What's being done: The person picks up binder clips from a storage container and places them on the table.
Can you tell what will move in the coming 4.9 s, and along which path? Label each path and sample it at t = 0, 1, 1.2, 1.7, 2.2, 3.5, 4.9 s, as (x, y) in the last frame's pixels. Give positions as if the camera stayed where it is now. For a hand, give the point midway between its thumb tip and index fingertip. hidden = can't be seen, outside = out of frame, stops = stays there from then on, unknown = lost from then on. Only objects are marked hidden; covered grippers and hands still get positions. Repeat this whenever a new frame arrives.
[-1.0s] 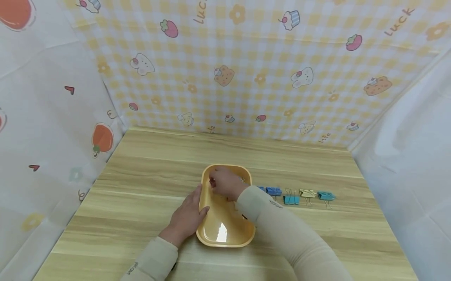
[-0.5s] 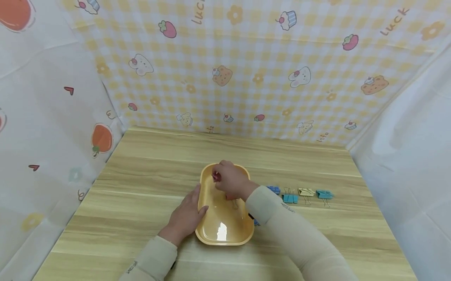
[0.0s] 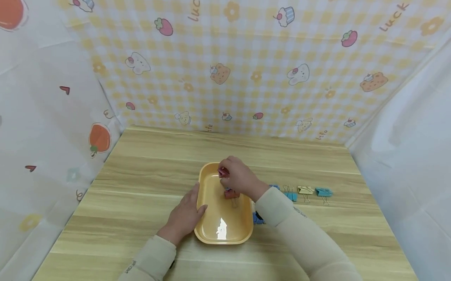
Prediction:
pink binder clip: (223, 172) (251, 174) (253, 176) (261, 182) (268, 190) (274, 205) hidden
right hand: (218, 177) (244, 179) (248, 180) (257, 186) (264, 194) (270, 210) (268, 213)

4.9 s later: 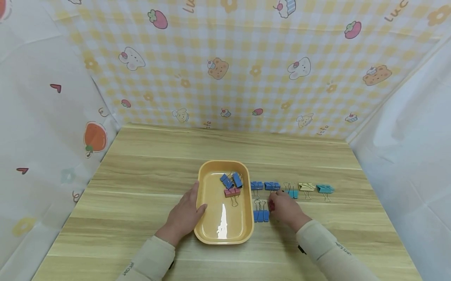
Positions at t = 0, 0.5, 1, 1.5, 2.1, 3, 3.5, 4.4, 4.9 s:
right hand: (269, 212) (270, 212) (270, 212) (268, 212) (267, 206) (258, 192) (246, 185) (232, 180) (220, 183)

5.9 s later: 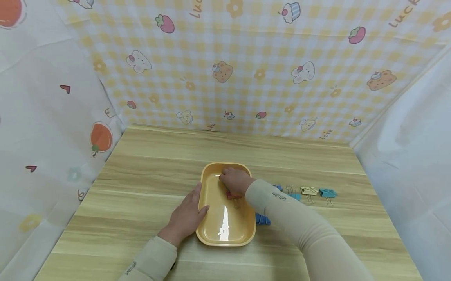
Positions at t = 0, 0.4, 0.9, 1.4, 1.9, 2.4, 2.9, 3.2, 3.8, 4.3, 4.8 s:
right hand: (224, 190) (226, 188) (226, 189) (228, 191) (227, 192) (224, 189) (220, 186) (219, 187) (219, 181) (216, 180) (216, 179)

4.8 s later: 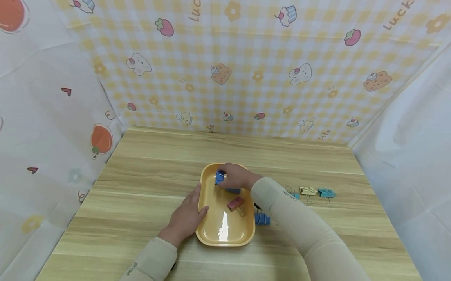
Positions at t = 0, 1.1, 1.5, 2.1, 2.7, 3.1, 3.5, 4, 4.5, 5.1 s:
blue binder clip: (220, 177) (227, 171) (235, 167) (247, 167) (260, 171) (267, 173) (274, 176) (280, 182) (286, 188) (291, 195)
right hand: (215, 179) (223, 171) (231, 167) (244, 167) (256, 171) (263, 173) (270, 176) (277, 181) (283, 187) (289, 197)

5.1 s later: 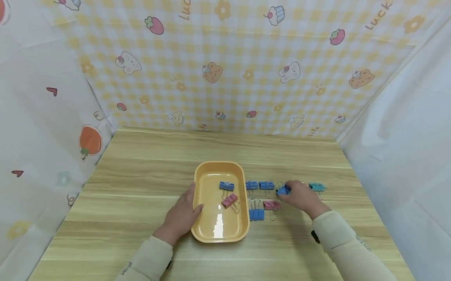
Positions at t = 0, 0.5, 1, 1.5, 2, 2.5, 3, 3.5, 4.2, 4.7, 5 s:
blue binder clip: (283, 190) (285, 195) (287, 200) (286, 202) stops
right hand: (281, 193) (283, 197) (284, 206) (285, 208) (286, 210) (285, 211) (286, 210) (283, 191) (253, 174) (233, 176) (228, 179)

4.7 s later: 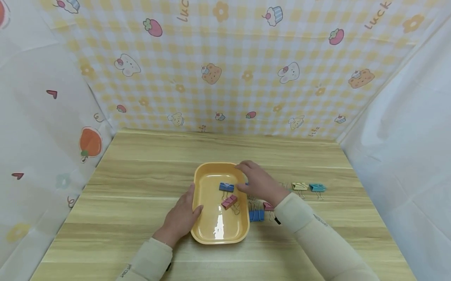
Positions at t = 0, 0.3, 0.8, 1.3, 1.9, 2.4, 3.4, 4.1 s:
blue binder clip: (226, 187) (226, 187) (226, 187) (226, 187) (220, 186) (220, 186) hidden (215, 184)
right hand: (233, 177) (227, 180) (222, 184) (219, 185) (221, 189) (223, 190) (223, 189) (216, 187)

